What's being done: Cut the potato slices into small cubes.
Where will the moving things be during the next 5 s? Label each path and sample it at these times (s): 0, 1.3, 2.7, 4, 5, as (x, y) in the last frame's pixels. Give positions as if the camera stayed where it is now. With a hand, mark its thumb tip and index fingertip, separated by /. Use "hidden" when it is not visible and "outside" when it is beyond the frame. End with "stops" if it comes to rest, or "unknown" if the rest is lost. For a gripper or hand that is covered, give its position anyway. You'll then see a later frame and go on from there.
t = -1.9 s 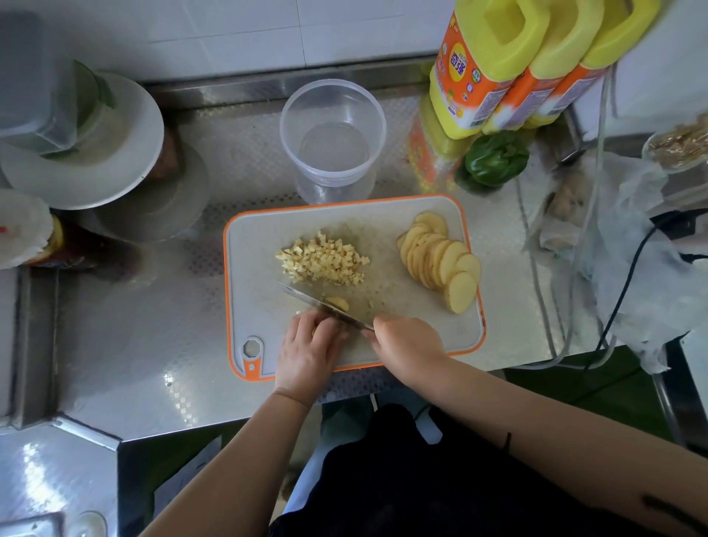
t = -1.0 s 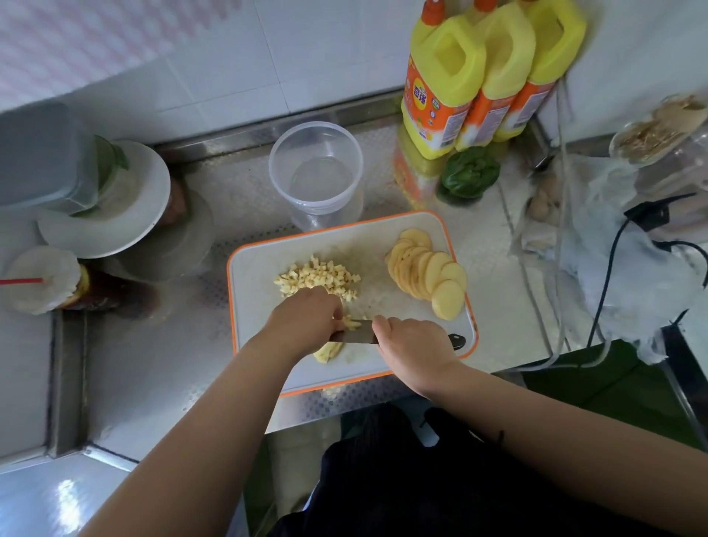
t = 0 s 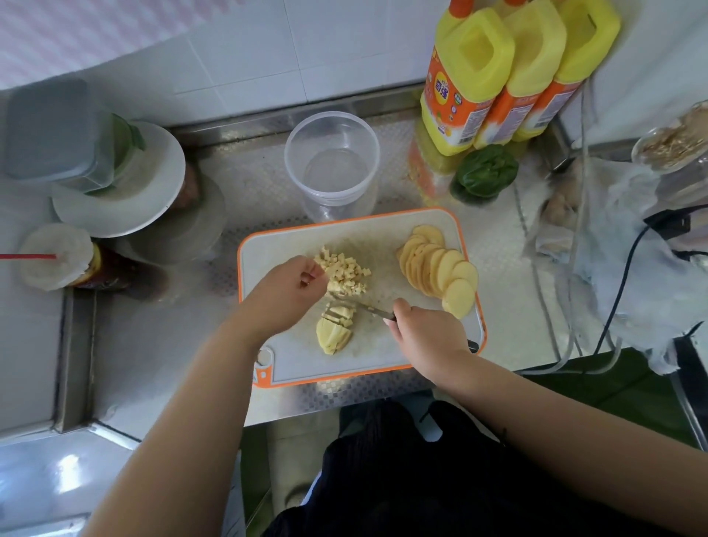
steel cleaver with black handle: (360, 306) (341, 318) (343, 310) (348, 297) (331, 322)
left hand: (326, 273)/(322, 274) (330, 335)/(328, 333) (347, 335)/(338, 328) (342, 327)/(337, 326) (335, 332)/(330, 336)
right hand: (396, 336)/(412, 327) (370, 326)/(385, 328) (368, 332)/(386, 341) (378, 323)/(396, 332) (366, 337)/(384, 344)

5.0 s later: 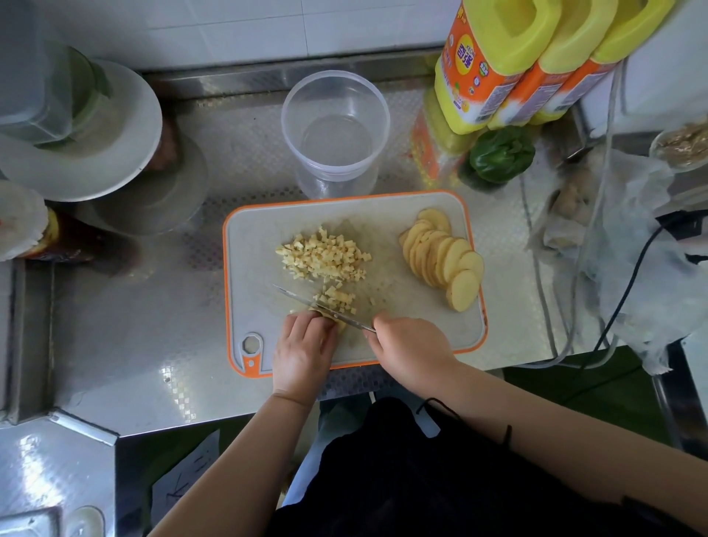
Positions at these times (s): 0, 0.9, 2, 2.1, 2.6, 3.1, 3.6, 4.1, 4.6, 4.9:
steel cleaver with black handle: (330, 311) (335, 299) (335, 299) (329, 301) (323, 309) (317, 310) (317, 310) (316, 310) (310, 315) (321, 302)
bunch of potato strips: (330, 313) (333, 325) (329, 335) (328, 337) (324, 342) (321, 341) (312, 341) (316, 352) (311, 351) (312, 355)
left hand: (331, 321)/(325, 324) (328, 323)/(325, 323) (322, 324)/(321, 324) (320, 326)/(318, 325) (322, 325)/(319, 326) (316, 328)/(314, 330) (318, 325)/(316, 325) (312, 331)/(313, 332) stops
right hand: (367, 329)/(387, 337) (364, 320)/(382, 330) (365, 320)/(385, 333) (365, 321)/(387, 333) (359, 332)/(373, 334) (356, 327)/(380, 340) (354, 336)/(367, 341) (352, 328)/(378, 340) (346, 333)/(361, 337) (347, 325)/(370, 341)

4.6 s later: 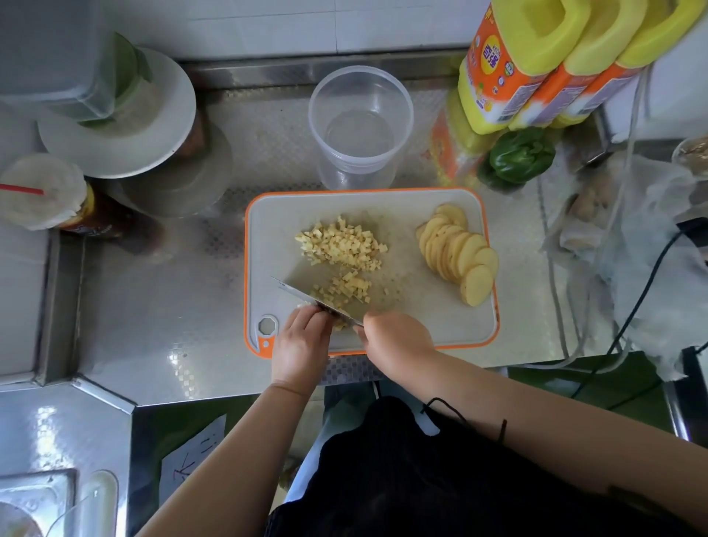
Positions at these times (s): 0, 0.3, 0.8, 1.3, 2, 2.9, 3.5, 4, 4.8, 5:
steel cleaver with black handle: (325, 301) (337, 289) (323, 304) (330, 294) (319, 303) (326, 281) (348, 265) (351, 258) (363, 258) (353, 280)
bunch of potato strips: (335, 319) (336, 321) (336, 321) (334, 320) (333, 322) (350, 302) stops
left hand: (329, 317)/(329, 316) (327, 317)/(329, 319) (327, 319)/(326, 320) (326, 321)/(328, 320) (322, 323)/(324, 321) (320, 323)/(324, 319) (335, 297)/(331, 292) (298, 256)/(288, 243) (309, 245)/(303, 220) (281, 246)/(277, 237)
right hand: (359, 320)/(373, 326) (361, 312)/(382, 329) (359, 322)/(377, 330) (358, 319)/(376, 333) (354, 323)/(370, 332) (351, 306)/(372, 322) (376, 294)/(399, 311) (377, 272)/(399, 297) (390, 280)/(413, 306) (382, 305)/(411, 315)

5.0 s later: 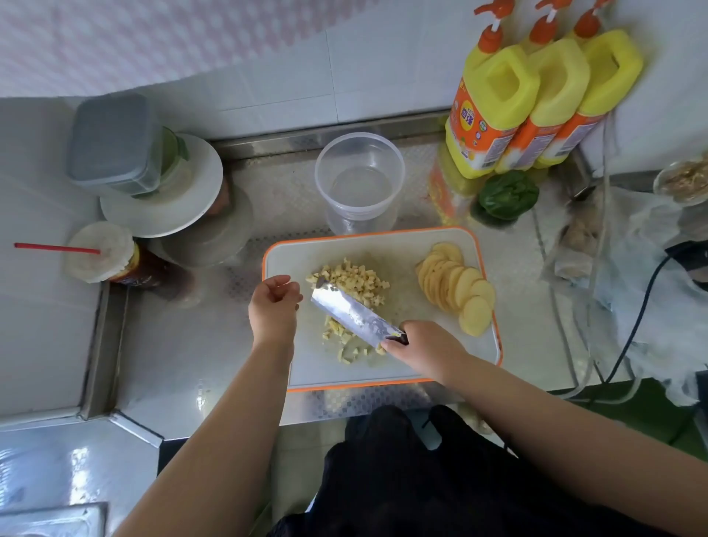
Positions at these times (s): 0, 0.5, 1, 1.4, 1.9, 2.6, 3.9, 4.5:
steel cleaver with black handle: (356, 316) (340, 355) (337, 297) (328, 293) (358, 262) (353, 284) (403, 263) (374, 272)
left hand: (292, 288)/(288, 280) (264, 302)/(270, 299) (266, 311)/(269, 299) (272, 316)/(267, 296) (357, 337)/(351, 303) (358, 300)/(352, 272) (355, 272)/(323, 255) (260, 258)/(311, 296)
right hand: (385, 338)/(411, 347) (381, 351)/(404, 344) (366, 309)/(390, 312) (355, 307)/(377, 313) (374, 266)/(386, 294) (393, 285)/(400, 290) (448, 280)/(458, 273) (404, 309)/(411, 305)

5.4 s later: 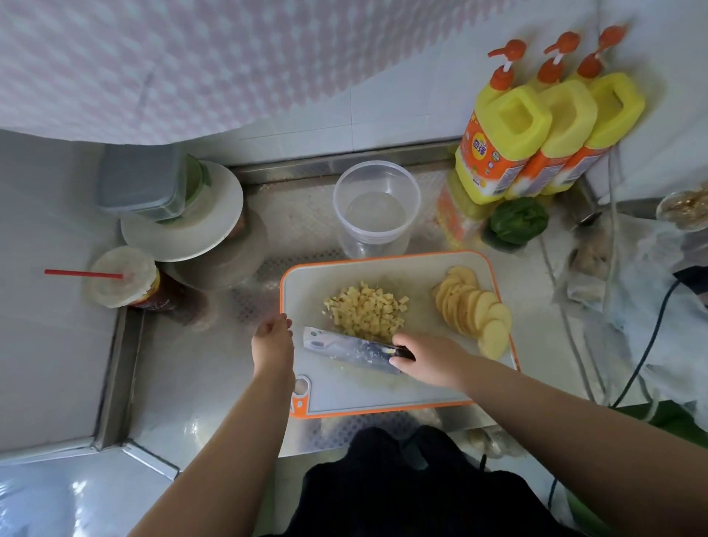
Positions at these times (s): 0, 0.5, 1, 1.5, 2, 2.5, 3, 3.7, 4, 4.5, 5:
steel cleaver with black handle: (356, 350) (360, 308) (375, 351) (373, 311) (389, 306) (473, 270) (528, 258) (519, 251) (464, 271) (428, 291) (408, 306)
pile of diced potato: (366, 311) (372, 295) (368, 299) (370, 291) (372, 297) stops
small stack of potato slices: (494, 332) (494, 332) (494, 332) (494, 332) (494, 332) (494, 332) (490, 326) (484, 337) (379, 352) (374, 362) (371, 366)
left hand: (280, 320)/(286, 315) (290, 321)/(294, 316) (292, 321)/(296, 313) (293, 306)/(299, 297) (373, 296)/(376, 284) (444, 332)/(437, 315) (499, 340)/(494, 286) (476, 352)/(497, 324) (370, 342)/(367, 325) (374, 392)/(384, 334) (377, 378)/(383, 346)
right hand: (392, 355)/(408, 355) (396, 317)/(409, 321) (415, 350)/(430, 350) (411, 315)/(418, 315) (415, 327)/(423, 313) (511, 306)/(510, 300) (564, 295)/(564, 298) (555, 284)/(556, 287) (504, 299)/(506, 301) (470, 317)/(479, 322) (450, 332)/(461, 341)

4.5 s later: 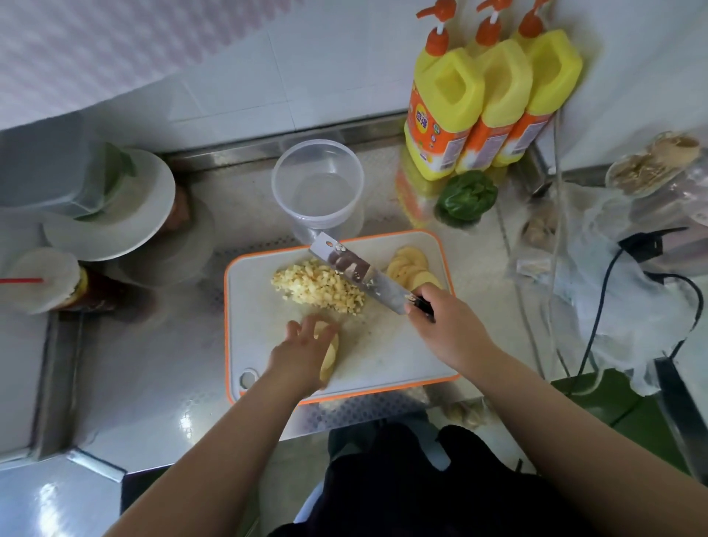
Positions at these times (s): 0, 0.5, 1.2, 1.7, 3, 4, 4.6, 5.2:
steel cleaver with black handle: (365, 277) (344, 294) (329, 305) (320, 328) (310, 336) (323, 339) (315, 332) (301, 338)
left hand: (323, 381)/(332, 322) (324, 368)/(331, 334) (331, 358)/(315, 334) (317, 343)/(314, 349) (313, 352)/(310, 353) (315, 315)/(313, 317) (303, 304)/(298, 304) (311, 355)/(310, 353)
right hand: (408, 302)/(418, 306) (387, 318)/(399, 327) (365, 330)/(376, 337) (363, 354)/(360, 349) (350, 354)/(353, 359) (353, 355)/(354, 355) (339, 339)/(351, 345) (365, 410)/(355, 383)

